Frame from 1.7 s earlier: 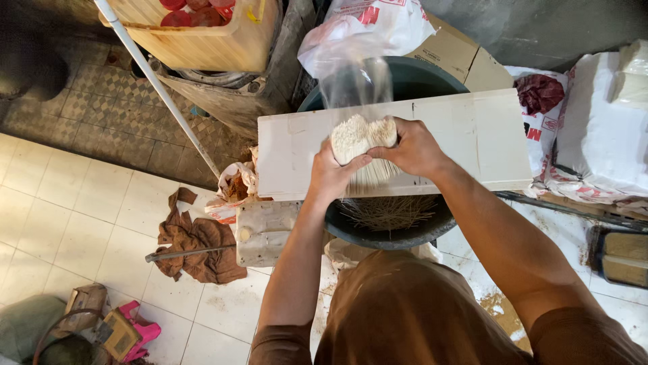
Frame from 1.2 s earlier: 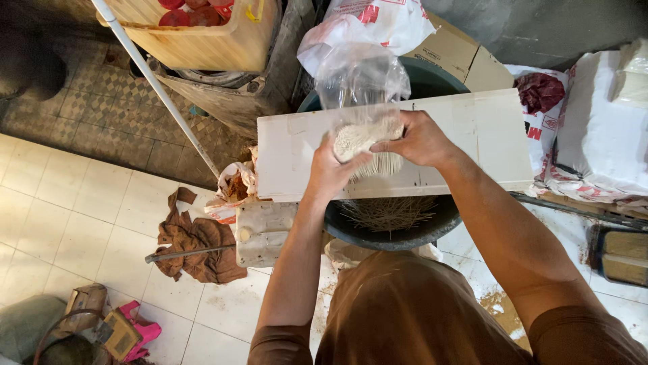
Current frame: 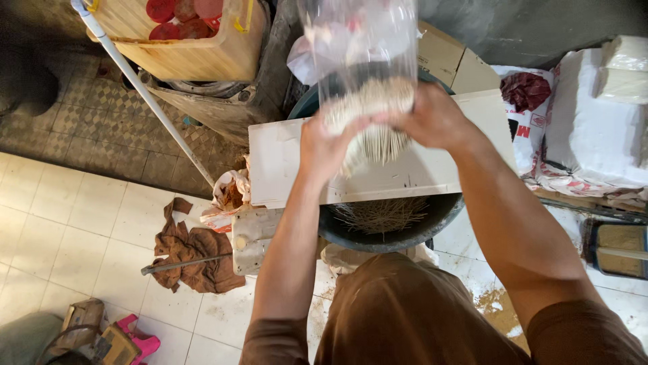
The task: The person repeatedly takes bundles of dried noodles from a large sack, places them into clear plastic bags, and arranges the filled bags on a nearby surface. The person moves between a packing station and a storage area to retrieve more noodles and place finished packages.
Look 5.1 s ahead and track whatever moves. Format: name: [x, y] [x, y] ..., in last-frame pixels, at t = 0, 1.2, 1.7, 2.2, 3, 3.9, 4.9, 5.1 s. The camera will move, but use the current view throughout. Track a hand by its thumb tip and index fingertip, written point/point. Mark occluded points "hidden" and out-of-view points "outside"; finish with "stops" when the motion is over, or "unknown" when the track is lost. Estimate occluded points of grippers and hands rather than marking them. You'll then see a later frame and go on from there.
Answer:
clear plastic bag of dried noodles: [367, 106] [361, 136] [373, 127] [372, 128] [369, 132] [373, 137] [350, 139] [345, 133]
left hand: [364, 124]/[335, 104] [359, 154]/[355, 141] [364, 145]/[358, 125] [376, 144]/[364, 125] [371, 150]/[359, 129] [371, 154]/[352, 123] [360, 160]/[343, 141] [355, 157]/[340, 129]
right hand: [377, 121]/[382, 102] [360, 145]/[362, 136] [377, 143]/[376, 128] [378, 142]/[381, 114] [373, 148]/[377, 127] [371, 160]/[373, 129] [357, 162]/[363, 133] [360, 160]/[367, 129]

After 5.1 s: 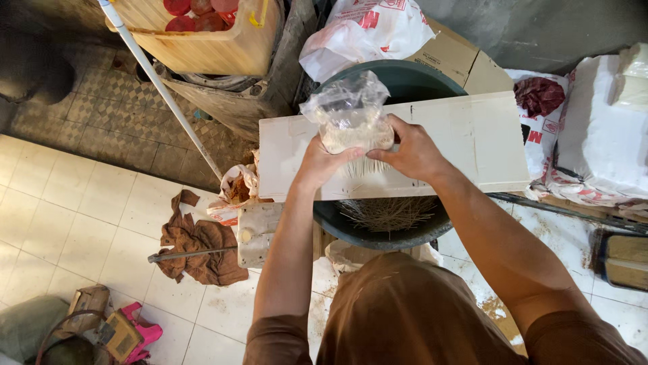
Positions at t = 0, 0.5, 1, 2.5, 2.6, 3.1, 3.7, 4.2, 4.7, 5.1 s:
clear plastic bag of dried noodles: [355, 130] [363, 136] [361, 127] [367, 132] [364, 133] [362, 128] [365, 129] [374, 132] [380, 137] [380, 128]
left hand: [364, 154]/[351, 126] [365, 157]/[350, 139] [364, 145]/[354, 132] [368, 153]/[350, 126] [365, 151]/[351, 128] [370, 145]/[350, 119] [365, 153]/[358, 136] [343, 207]/[341, 205] [378, 168]/[362, 136] [381, 152]/[366, 133]
right hand: [369, 157]/[378, 127] [370, 159]/[374, 127] [371, 153]/[376, 116] [372, 150]/[380, 127] [370, 154]/[375, 124] [368, 157]/[382, 120] [370, 157]/[378, 119] [372, 153]/[378, 141] [383, 163]/[381, 141] [385, 142]/[387, 117]

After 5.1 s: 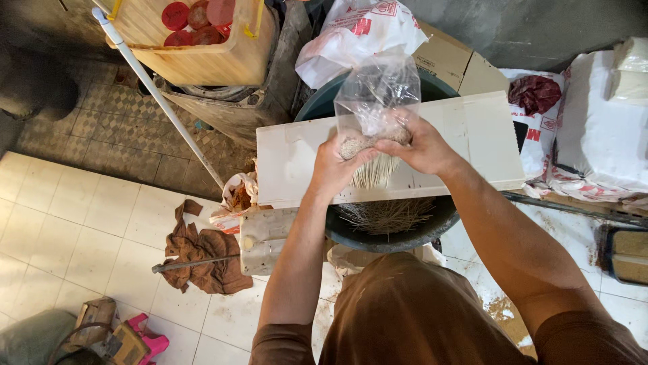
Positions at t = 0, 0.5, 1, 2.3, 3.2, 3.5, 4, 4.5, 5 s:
clear plastic bag of dried noodles: [375, 132] [369, 140] [362, 140] [357, 140] [361, 135] [362, 139] [365, 131] [355, 138] [364, 141]
left hand: [376, 155]/[361, 137] [366, 160]/[360, 151] [366, 161]/[359, 144] [363, 158]/[353, 137] [371, 160]/[350, 129] [363, 163]/[344, 131] [367, 156]/[347, 125] [357, 156]/[340, 137] [364, 163]/[357, 144]
right hand: [380, 146]/[381, 121] [371, 165]/[383, 131] [369, 160]/[373, 132] [369, 159]/[371, 133] [363, 153]/[366, 128] [369, 150]/[365, 137] [368, 149]/[372, 131] [361, 154]/[361, 130] [363, 166]/[359, 138]

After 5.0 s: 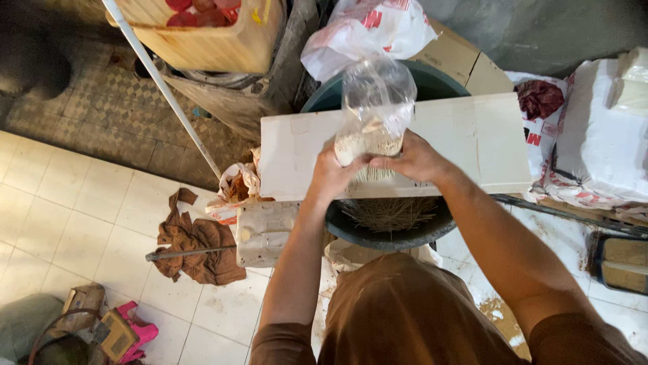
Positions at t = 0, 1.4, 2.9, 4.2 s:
left hand: [371, 158]/[363, 138] [375, 145]/[355, 118] [372, 149]/[354, 124] [363, 155]/[356, 145]
right hand: [369, 161]/[367, 131] [378, 144]/[384, 122] [381, 146]/[384, 124] [372, 153]/[380, 122]

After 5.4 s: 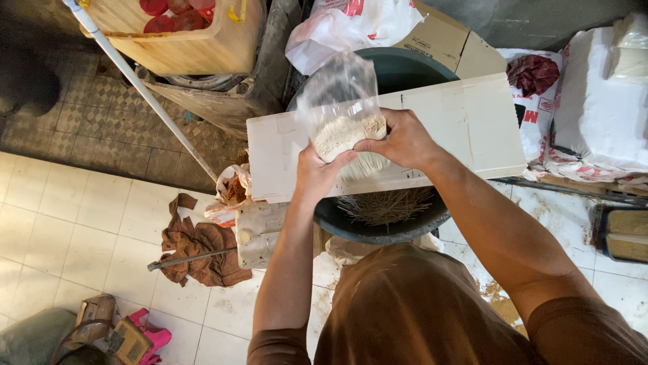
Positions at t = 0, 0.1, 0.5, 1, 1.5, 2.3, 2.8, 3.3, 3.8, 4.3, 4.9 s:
clear plastic bag of dried noodles: [348, 130] [345, 130] [348, 121] [346, 129] [341, 128] [347, 127] [345, 128] [368, 171] [448, 168] [457, 158] [397, 128]
left hand: [352, 152]/[338, 134] [352, 154]/[340, 134] [353, 142]/[345, 128] [357, 153]/[329, 126] [350, 150]/[332, 119] [351, 151]/[337, 130] [351, 151]/[333, 128] [360, 177]/[351, 160] [351, 162]/[354, 194] [377, 136]/[359, 183] [404, 162]/[399, 142]
right hand: [359, 148]/[364, 118] [360, 153]/[363, 124] [359, 145]/[367, 113] [363, 150]/[368, 128] [358, 149]/[362, 125] [358, 150]/[364, 118] [354, 148]/[358, 119] [378, 161]/[380, 150] [456, 181]/[463, 165] [466, 171]/[458, 159] [398, 137]/[398, 114]

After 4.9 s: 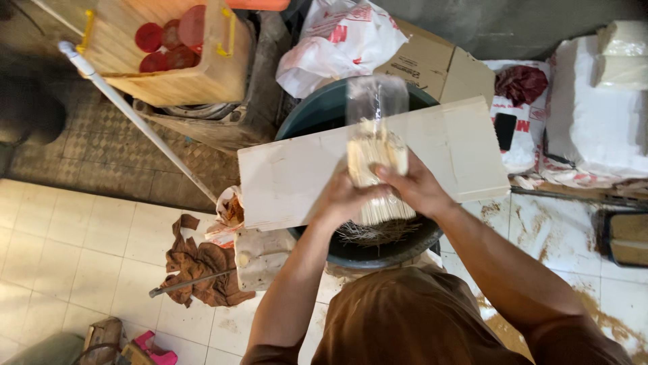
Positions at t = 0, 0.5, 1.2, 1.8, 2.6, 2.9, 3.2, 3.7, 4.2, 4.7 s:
clear plastic bag of dried noodles: [379, 157] [353, 150] [341, 152] [339, 148] [341, 153] [336, 152] [337, 152] [337, 156] [340, 153] [344, 159]
left hand: [387, 190]/[382, 169] [359, 177]/[350, 154] [350, 172]/[333, 147] [343, 168]/[331, 144] [344, 172]/[336, 157] [343, 172]/[332, 152] [346, 173]/[328, 151] [342, 172]/[333, 154] [345, 177]/[330, 154] [343, 186]/[331, 165]
right hand: [379, 167]/[379, 143] [355, 177]/[357, 139] [348, 161]/[350, 140] [349, 161]/[350, 137] [344, 174]/[354, 143] [345, 175]/[352, 146] [343, 176]/[347, 135] [345, 174]/[349, 143] [349, 176]/[356, 149] [346, 187]/[347, 162]

